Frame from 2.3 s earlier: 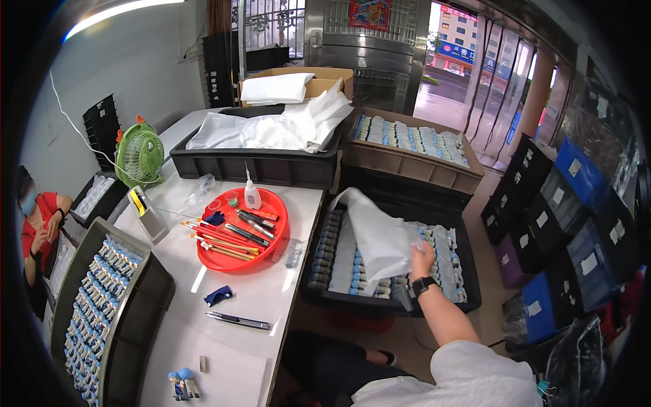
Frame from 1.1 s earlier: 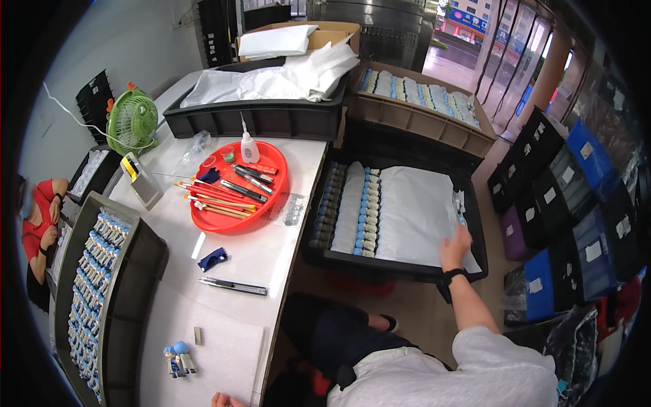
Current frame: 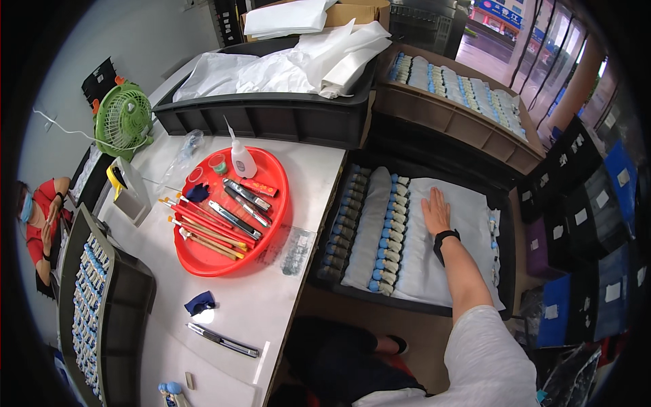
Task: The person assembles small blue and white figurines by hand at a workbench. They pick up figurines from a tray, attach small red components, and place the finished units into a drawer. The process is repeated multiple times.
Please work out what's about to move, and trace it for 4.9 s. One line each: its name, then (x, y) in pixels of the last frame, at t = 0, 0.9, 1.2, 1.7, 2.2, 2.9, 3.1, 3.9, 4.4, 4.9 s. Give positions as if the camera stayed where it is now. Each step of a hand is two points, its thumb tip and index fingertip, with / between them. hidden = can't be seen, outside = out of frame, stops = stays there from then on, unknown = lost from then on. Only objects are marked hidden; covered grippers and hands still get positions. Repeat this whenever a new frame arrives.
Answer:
white liner sheet: (448, 242) (448, 246) (445, 245) (445, 242) (446, 243) (446, 241) (445, 241) (445, 238) (419, 240) (419, 240)
right hand: (423, 200)/(433, 188) (435, 184)/(432, 187) (449, 177)/(443, 179) (449, 192)/(441, 195) (447, 209)/(437, 216) (440, 236)/(434, 244) (433, 248)/(431, 260) (420, 265)/(424, 271) (286, 337)/(281, 331) outside

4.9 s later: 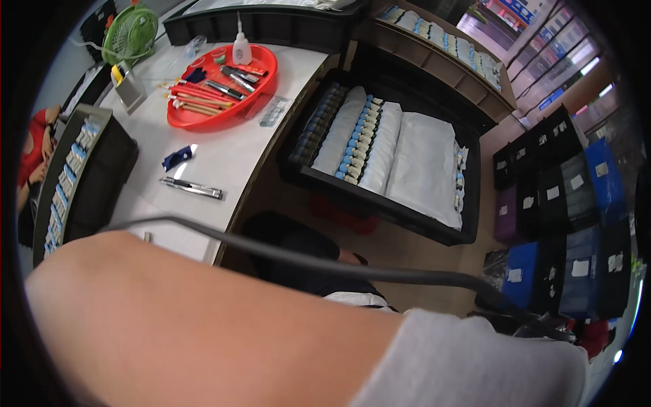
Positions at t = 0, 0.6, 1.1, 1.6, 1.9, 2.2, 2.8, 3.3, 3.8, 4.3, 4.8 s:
bunch of blue and white figurines: hidden hidden (82, 150) (82, 150) (82, 150) (107, 144) (108, 142) (67, 136) (122, 309) (97, 290) (97, 290)
bunch of blue and white figurines: hidden hidden (74, 177) (74, 177) (74, 177) (74, 177) (74, 177) (74, 177) (74, 177) (74, 177) (94, 167)
right hand: (114, 367)/(104, 362) (77, 369)/(69, 362) (170, 263)/(161, 254) (196, 251)/(188, 242) (186, 260)/(172, 255) (185, 261)/(173, 256) (189, 262)/(178, 258) (190, 262)/(180, 259) (192, 263)/(184, 262) (189, 263)/(179, 261) (188, 262)/(177, 259)

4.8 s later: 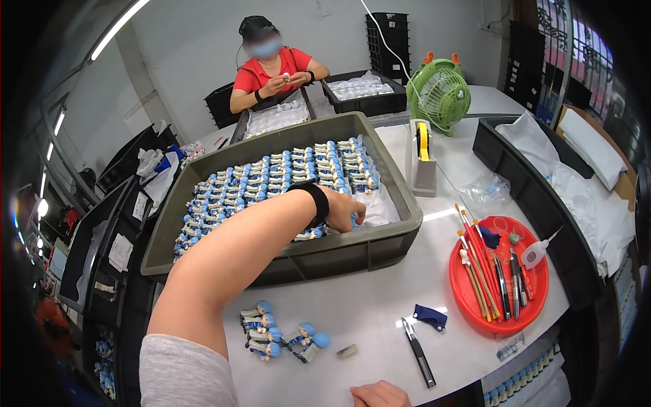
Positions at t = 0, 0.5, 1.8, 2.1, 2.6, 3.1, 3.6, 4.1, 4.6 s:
bunch of blue and white figurines: (348, 212) (345, 214) (241, 335) stops
bunch of blue and white figurines: (301, 225) (301, 225) (301, 225) (301, 225) (315, 222) (314, 217) (232, 283) (237, 325) (235, 330)
left hand: (341, 233)/(359, 224) (342, 243)/(357, 229) (279, 261)/(278, 238) (306, 243)/(326, 211) (310, 245)/(325, 219) (309, 240)/(327, 206) (243, 291)/(256, 251) (255, 339)/(257, 303) (244, 308)/(248, 282)
right hand: (362, 397)/(360, 393) (362, 397)/(361, 391) (365, 390)/(363, 387) (361, 396)/(358, 392) (363, 397)/(358, 391) (362, 395)/(360, 390) (363, 388)/(361, 387) (367, 383)/(364, 381) (368, 381)/(366, 378)

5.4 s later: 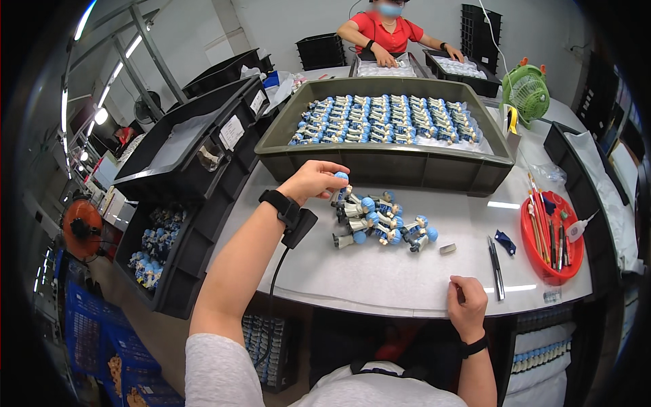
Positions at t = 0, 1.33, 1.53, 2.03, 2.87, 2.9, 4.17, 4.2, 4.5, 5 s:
blue and white figurine: (337, 181) (426, 286) (424, 287) (424, 290) (424, 293) stops
small red and grey pad: (448, 248) (448, 251) (451, 258) (441, 281) stops
left hand: (347, 182)/(347, 175) (424, 296)/(423, 278) (421, 299)/(421, 281) (424, 306)/(422, 289) (425, 312)/(423, 296) stops
right hand: (455, 285)/(455, 281) (452, 257)/(452, 243) (455, 264)/(452, 251) (438, 285)/(443, 274) (438, 288)/(452, 282) (438, 287)/(452, 283) (438, 287)/(450, 287) stops

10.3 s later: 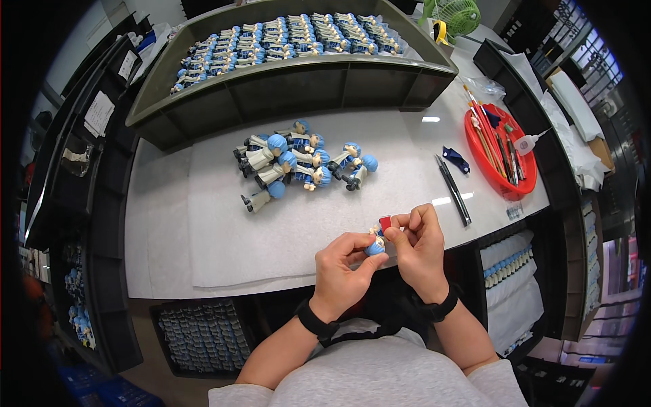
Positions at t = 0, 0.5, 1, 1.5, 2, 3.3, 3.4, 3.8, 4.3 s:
small red and grey pad: (386, 224) (387, 229) (408, 221) (405, 226) (399, 230) (405, 234) (402, 232) stops
left hand: (383, 257)/(377, 241) (383, 258)/(377, 240) (379, 253)/(375, 235) (370, 241)/(375, 217) (377, 244)/(378, 219) (379, 243)/(378, 219) (379, 243)/(378, 219) (378, 245)/(379, 223) (378, 246)/(381, 225)
right hand: (390, 231)/(409, 226) (392, 236)/(412, 233) (408, 227)/(427, 222) (403, 229)/(400, 208) (398, 237)/(400, 216) (401, 240)/(407, 228) (400, 237)/(406, 225) (395, 236)/(413, 232) (399, 236)/(419, 236)

